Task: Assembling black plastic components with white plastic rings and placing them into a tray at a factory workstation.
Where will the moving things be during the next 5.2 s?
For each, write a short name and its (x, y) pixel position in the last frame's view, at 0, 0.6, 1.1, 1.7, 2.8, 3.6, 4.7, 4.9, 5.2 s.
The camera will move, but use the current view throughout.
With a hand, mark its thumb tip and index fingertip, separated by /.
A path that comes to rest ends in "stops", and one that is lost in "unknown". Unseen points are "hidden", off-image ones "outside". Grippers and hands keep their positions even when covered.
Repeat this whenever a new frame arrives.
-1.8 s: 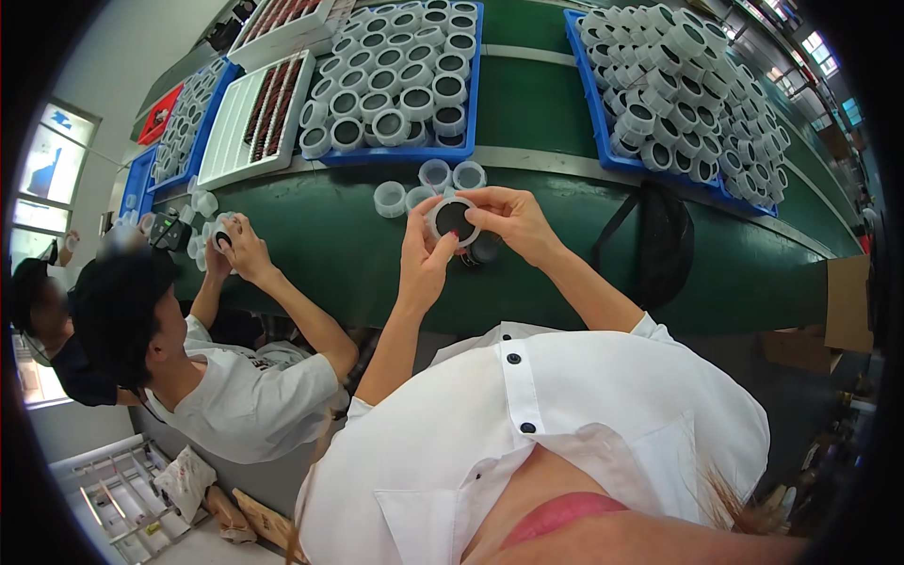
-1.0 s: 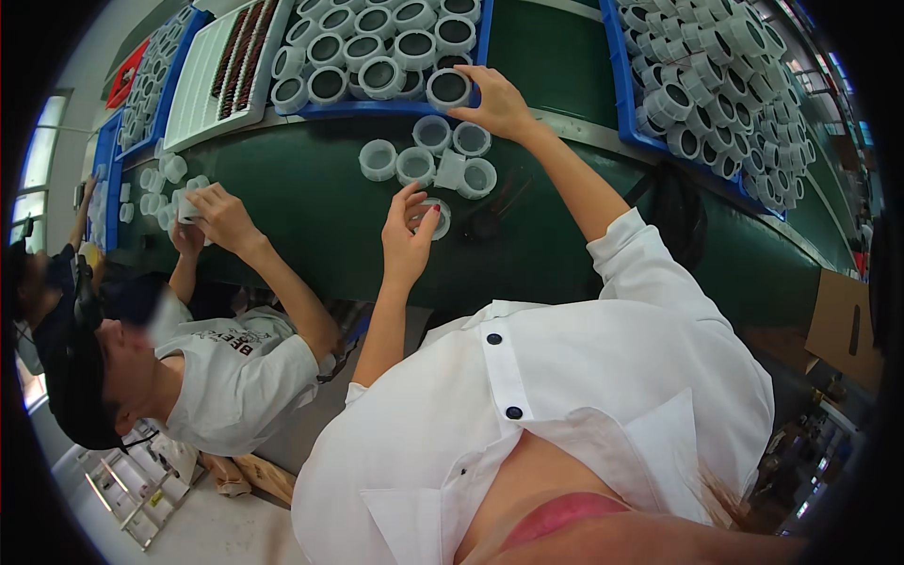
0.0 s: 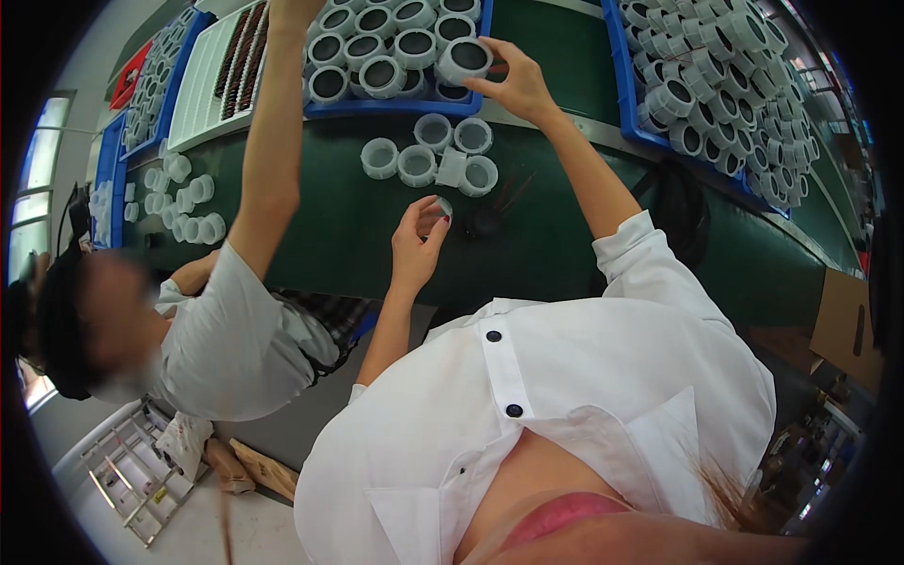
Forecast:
white ring with black disc fitted: (465, 59) (445, 86) (445, 84) (444, 97) (444, 97) (444, 97) (444, 97) (444, 97) hidden
white plastic ring: (380, 157) (380, 157) (380, 157) (380, 157) (380, 157) (380, 157) (379, 178) (391, 192) (418, 190)
black speaker disc with wires: (484, 220) (484, 220) (484, 220) hidden (501, 229) (535, 216) (532, 176) (563, 211) (597, 221)
right hand: (466, 84)/(480, 40) (449, 106)/(455, 64) (450, 106)/(455, 62) (480, 214)/(489, 195) (498, 231)/(509, 208) (564, 202)/(512, 183) (544, 184)/(520, 144) (594, 220)/(542, 158) (630, 232)/(566, 153)

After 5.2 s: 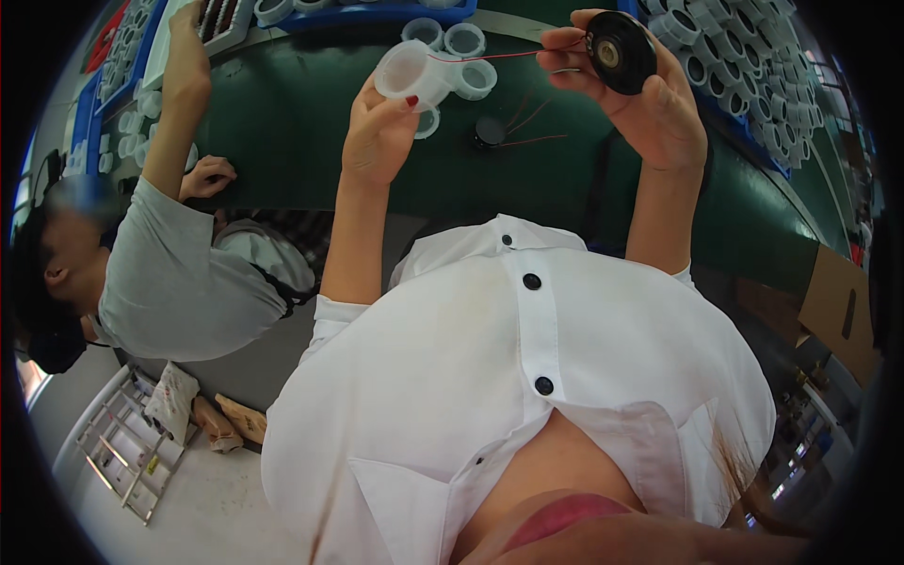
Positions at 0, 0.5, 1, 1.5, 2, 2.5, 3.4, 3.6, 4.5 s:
white plastic ring: (407, 75) (419, 89) (424, 95) (439, 96) (447, 103) (451, 106) (436, 98) (439, 100) (447, 105)
black speaker disc with wires: (620, 52) (597, 86) (587, 76) (566, 75) (552, 74) (547, 87) (562, 73) (559, 72) (546, 58)
left hand: (406, 92)/(407, 49) (463, 109)/(400, 50) (469, 120)/(412, 58) (478, 115)/(422, 56) (483, 123)/(435, 63) (482, 126)/(441, 65) (472, 118)/(421, 59) (475, 120)/(424, 60) (475, 122)/(438, 61)
right hand: (654, 81)/(575, 16) (626, 131)/(559, 41) (593, 115)/(563, 40) (574, 119)/(542, 42) (557, 120)/(531, 46) (555, 128)/(526, 52) (564, 107)/(536, 43) (561, 105)/(533, 42) (539, 96)/(526, 38)

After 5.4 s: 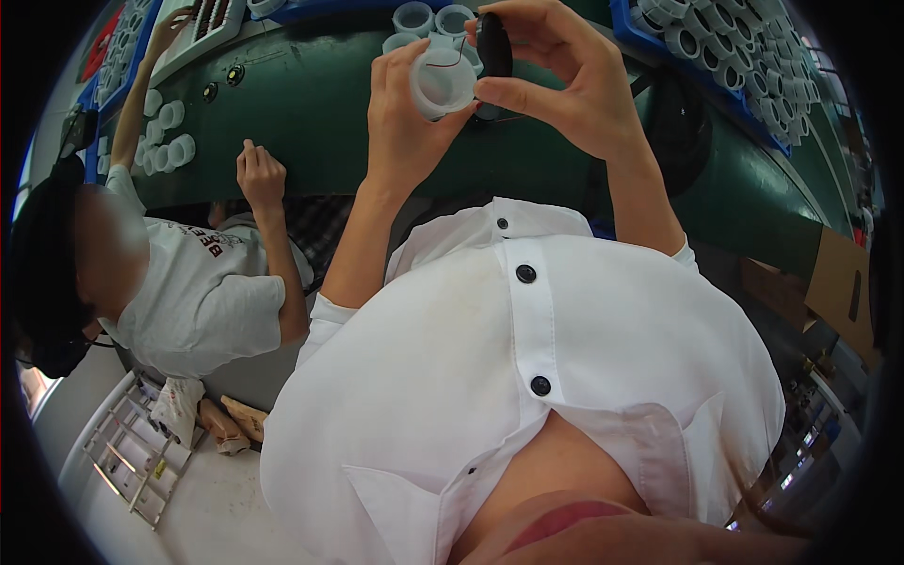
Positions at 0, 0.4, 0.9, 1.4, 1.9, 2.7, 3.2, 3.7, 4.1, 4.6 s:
white plastic ring: (442, 82) (403, 131) (432, 146) (432, 146) (440, 104) (447, 102) (446, 101) (454, 100) stops
black speaker disc with wires: (493, 49) (573, 36) (559, 36) (537, 49) (527, 57) (514, 52) (517, 53) (483, 67) (464, 79) (456, 87)
left hand: (471, 104)/(429, 44) (433, 145)/(395, 115) (434, 105)/(437, 81) (430, 172)/(409, 122) (465, 130)/(429, 83) (469, 128)/(437, 77) (466, 125)/(436, 73) (475, 126)/(446, 73) (482, 123)/(446, 65) (475, 127)/(449, 67)
right hand: (484, 93)/(486, 15) (585, 52)/(546, 13) (583, 43)/(528, 20) (548, 57)/(517, 38) (535, 90)/(511, 38) (520, 84)/(499, 30) (522, 85)/(501, 30) (487, 97)/(480, 52) (490, 91)/(485, 78) (492, 105)/(482, 98)

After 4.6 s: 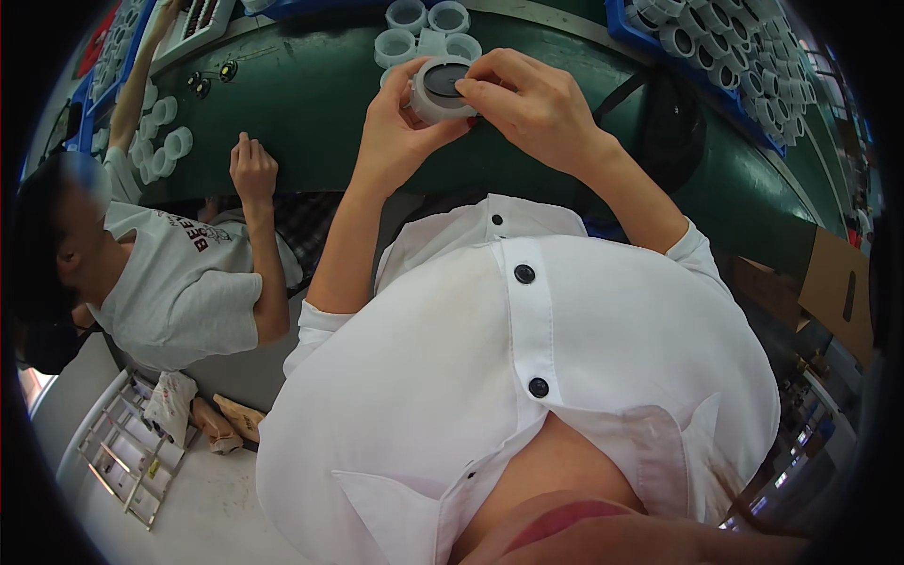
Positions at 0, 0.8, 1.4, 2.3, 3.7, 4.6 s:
white plastic ring: (444, 89) (443, 80) (443, 69) (442, 70) hidden hidden
left hand: (466, 122)/(440, 62) (436, 83)/(438, 53) (417, 71)/(426, 42) (437, 77)/(427, 53) (361, 154)/(352, 147) (352, 151)/(343, 144)
right hand: (483, 99)/(472, 91) (483, 89)/(470, 78) (488, 40)/(476, 20) (458, 72)/(442, 45) outside unknown

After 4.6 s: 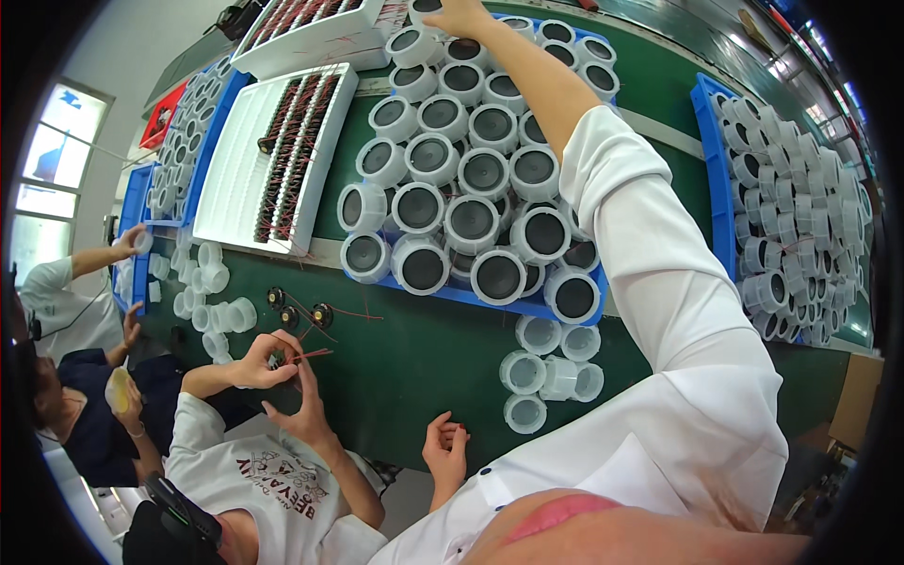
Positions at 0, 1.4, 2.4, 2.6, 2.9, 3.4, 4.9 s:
white plastic ring: (525, 412) (525, 412) (525, 412) (525, 412) (525, 412) (525, 412) (514, 389)
black speaker disc with wires: (592, 429) (592, 429) (592, 429) (592, 429) (610, 411) (595, 410) (631, 512)
left hand: (459, 428)/(449, 415) (506, 423)/(481, 396) (556, 407)/(557, 390) (541, 414)/(542, 395) (548, 416)/(547, 398) (586, 411)/(587, 379) (535, 405)/(494, 370)
right hand: (424, 13)/outside (582, 416)/(595, 397) (593, 426)/(599, 410) (633, 395)/(637, 381) (594, 407)/(611, 376) (585, 405)/(603, 374) (630, 485)/(622, 448)

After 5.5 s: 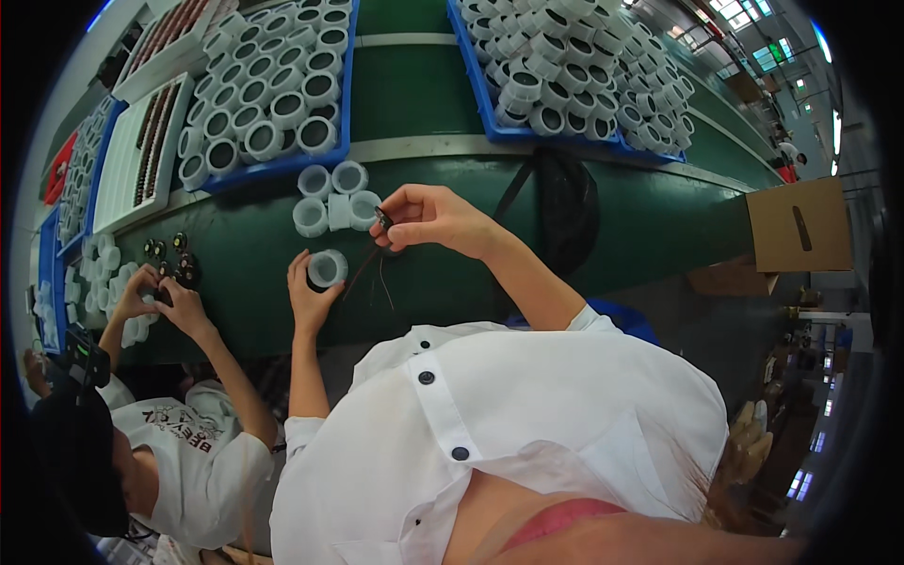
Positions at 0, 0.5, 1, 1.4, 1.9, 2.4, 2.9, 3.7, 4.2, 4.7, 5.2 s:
white plastic ring: (326, 268) (326, 224) (320, 228) (332, 243) (330, 239) (334, 241) (352, 246) (349, 247) (354, 252) (349, 251) (318, 193)
black speaker disc with wires: (383, 222) (437, 158) (435, 198) (431, 189) (411, 200) (403, 203) (366, 230) (351, 235) (355, 243) (352, 245) (323, 193)
left hand: (334, 284)/(309, 252) (363, 233)/(316, 200) (361, 231)/(305, 203) (329, 260)/(319, 209) (364, 244)/(303, 216) (369, 248)/(309, 220) (384, 248)/(336, 213) (332, 253)/(334, 212) (326, 239)/(338, 221) (328, 239)/(338, 226) (297, 188)/(308, 185)
right hand: (391, 235)/(378, 217) (440, 197)/(419, 142) (434, 249)/(403, 176) (442, 226)/(410, 170) (412, 247)/(397, 185) (406, 245)/(385, 184) (371, 264)/(370, 224) (364, 264)/(356, 234) (353, 223)/(354, 219) (349, 226)/(356, 228) (347, 187)/(348, 176)

